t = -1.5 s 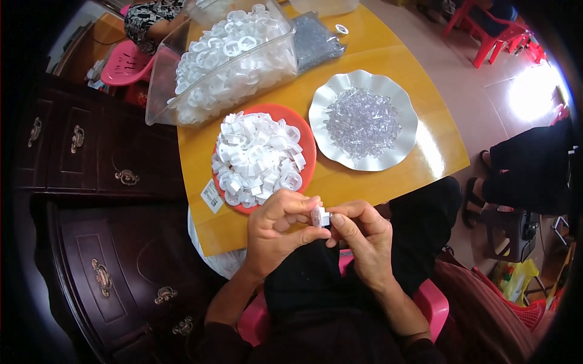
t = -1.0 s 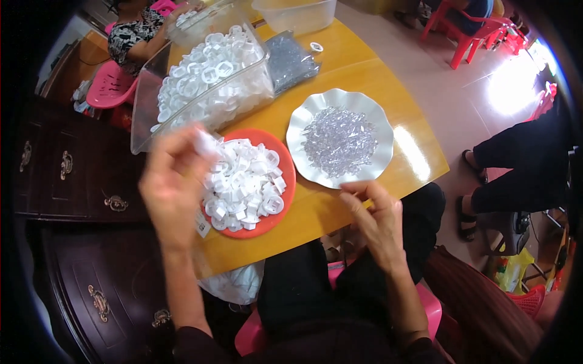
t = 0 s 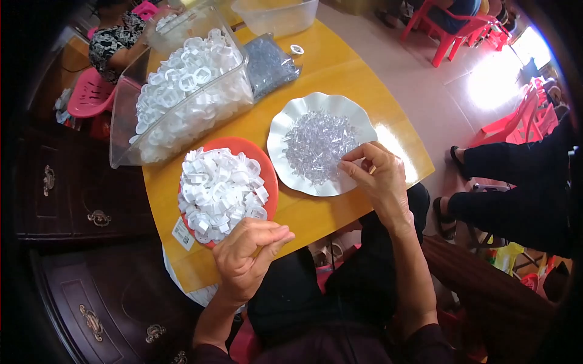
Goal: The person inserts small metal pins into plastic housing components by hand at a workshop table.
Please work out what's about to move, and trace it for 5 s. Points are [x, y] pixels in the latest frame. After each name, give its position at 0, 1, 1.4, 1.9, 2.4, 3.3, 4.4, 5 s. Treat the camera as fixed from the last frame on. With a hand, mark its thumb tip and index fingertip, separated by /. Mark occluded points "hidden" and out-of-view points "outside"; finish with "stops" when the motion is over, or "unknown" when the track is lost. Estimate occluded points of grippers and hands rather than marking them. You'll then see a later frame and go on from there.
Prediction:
white plastic housing: hidden hidden hidden hidden hidden [257, 214] [260, 223] [268, 251]
small two-legged metal pin: hidden [303, 222] hidden hidden hidden [280, 277] [298, 251] [284, 257]
left hand: [285, 237]/[285, 231] [235, 235]/[280, 220] [236, 246]/[293, 241] [229, 249]/[294, 247] [278, 270]/[274, 243] [271, 284]/[274, 278] [268, 230]/[257, 215] [266, 265]/[256, 234]
right hand: [346, 166]/[351, 160] [305, 226]/[303, 214] [283, 257]/[279, 239] [285, 261]/[283, 247] [286, 272]/[277, 227] [286, 274]/[283, 277] [310, 250]/[308, 252] [291, 262]/[290, 256]

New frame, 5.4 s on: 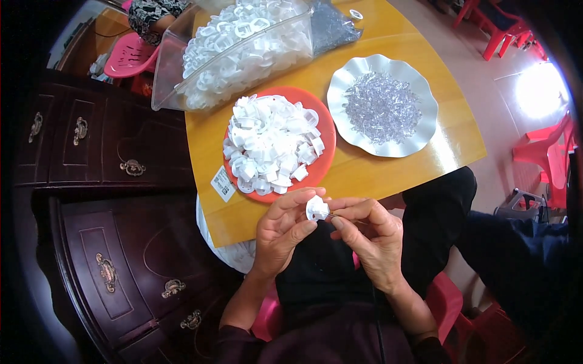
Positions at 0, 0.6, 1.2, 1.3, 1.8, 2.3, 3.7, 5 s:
white plastic housing: [317, 208] [323, 211] [333, 213] [335, 213] [340, 215] [283, 94] hidden hidden
small two-legged metal pin: hidden hidden hidden hidden hidden hidden [354, 174] [333, 196]
left hand: [313, 227]/[311, 191] [316, 229]/[318, 194] [328, 231]/[329, 197] [330, 231]/[331, 197] [337, 234]/[336, 210] [283, 112]/[281, 87] [344, 184]/[345, 165] [278, 166]/[268, 146]
right hand: [334, 222]/[339, 214] [341, 221]/[344, 214] [346, 220]/[348, 212] [347, 219]/[349, 211] [350, 221]/[352, 220] [384, 161]/[393, 150] [362, 177]/[363, 175] [342, 200]/[340, 197]

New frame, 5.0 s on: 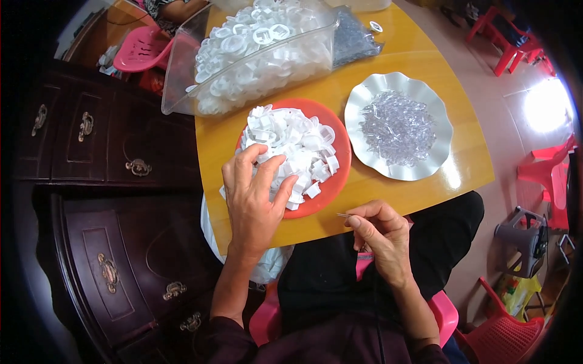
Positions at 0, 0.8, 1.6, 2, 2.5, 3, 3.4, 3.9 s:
white plastic housing: hidden [333, 197] [334, 207] [335, 209] [336, 211] [344, 219] [350, 213] [198, 13]
left hand: [290, 181]/[282, 161] [328, 214]/[326, 196] [332, 222]/[327, 195] unknown
right hand: [352, 220]/[350, 215] [352, 219]/[354, 213] [350, 218]/[353, 215] [351, 217]/[352, 214] [353, 217]/[353, 213] [360, 220]/[359, 217] [360, 216]/[361, 212] [430, 157]/[436, 135]

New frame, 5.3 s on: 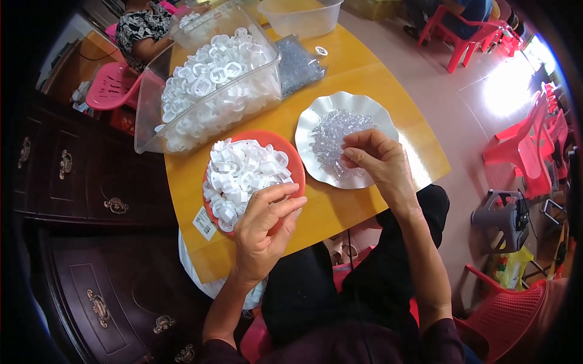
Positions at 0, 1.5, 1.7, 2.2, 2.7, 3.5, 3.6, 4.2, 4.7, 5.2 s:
white plastic housing: hidden hidden hidden [285, 206] [287, 234] [287, 235] [287, 236] [290, 236] [298, 240] [298, 240]
small two-legged metal pin: [343, 148] [314, 232] [320, 232] [324, 230] [302, 238] [301, 238] [301, 237] [303, 238] [307, 241] [308, 240]
left hand: [296, 212]/[302, 199] [284, 210]/[277, 199] [289, 196]/[280, 178] [289, 218]/[277, 198] [283, 246]/[271, 227] [279, 247]/[282, 221] [280, 247]/[283, 221] [284, 250]/[286, 228] [293, 257]/[295, 233] [294, 256]/[288, 227]
right hand: [349, 150]/[346, 146] [322, 234]/[319, 230] [330, 234]/[327, 230] [332, 232]/[327, 228] [310, 240]/[308, 237] [306, 243]/[307, 240] [306, 243]/[307, 240] [307, 243]/[308, 241] [311, 243]/[310, 238] [315, 240]/[315, 238]

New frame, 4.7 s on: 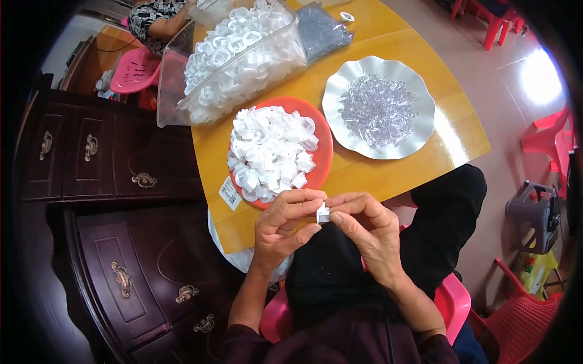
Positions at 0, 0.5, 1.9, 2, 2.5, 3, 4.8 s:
small two-legged metal pin: hidden hidden hidden hidden hidden [360, 160] [331, 208]
left hand: [316, 230]/[319, 205] [317, 229]/[312, 198] [208, 48]/[198, 29] [232, 61]/[226, 38] [318, 168]/[327, 152] [320, 203]/[324, 186] [299, 194]/[300, 177]
right hand: [336, 217]/[336, 211] [341, 214]/[341, 211] [396, 134]/[399, 121] [395, 132]/[398, 120] [398, 125]/[399, 119] [374, 152]/[365, 151] [339, 211]/[340, 210]

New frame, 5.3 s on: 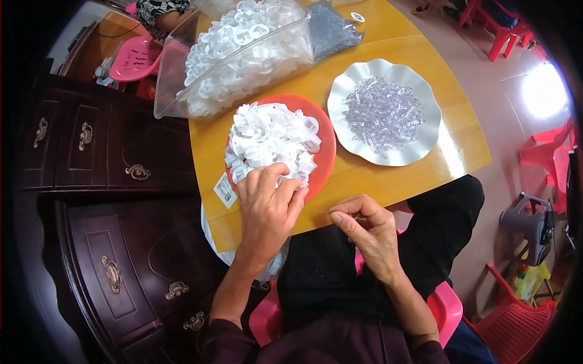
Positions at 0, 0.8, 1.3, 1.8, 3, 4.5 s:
white plastic housing: hidden [304, 200] [306, 204] [309, 211] [324, 219] hidden
left hand: [298, 192]/[298, 183] [295, 209]/[293, 205] [299, 213]/[295, 210] [304, 221]/[299, 218] [321, 237]/[316, 208] [257, 91]/[252, 65]
right hand: [335, 218]/[335, 215] [322, 217]/[325, 211] [322, 218]/[326, 214] [327, 220]/[331, 215] [338, 220]/[341, 218] [384, 141]/[389, 136]

